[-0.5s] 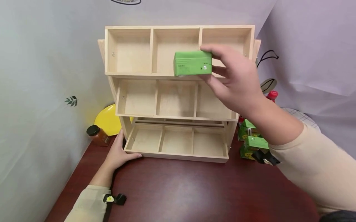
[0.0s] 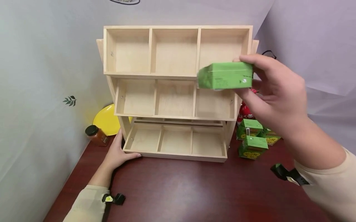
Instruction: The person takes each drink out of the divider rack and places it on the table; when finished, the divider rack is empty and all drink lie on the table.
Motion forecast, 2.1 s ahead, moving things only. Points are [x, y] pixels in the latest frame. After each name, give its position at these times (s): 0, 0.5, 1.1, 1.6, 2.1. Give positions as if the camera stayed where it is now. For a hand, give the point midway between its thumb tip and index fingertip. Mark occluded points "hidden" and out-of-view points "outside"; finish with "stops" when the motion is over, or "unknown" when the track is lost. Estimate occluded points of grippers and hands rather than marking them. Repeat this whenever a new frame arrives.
green drink carton: hidden [281, 97] [297, 136] [281, 150] [277, 151]

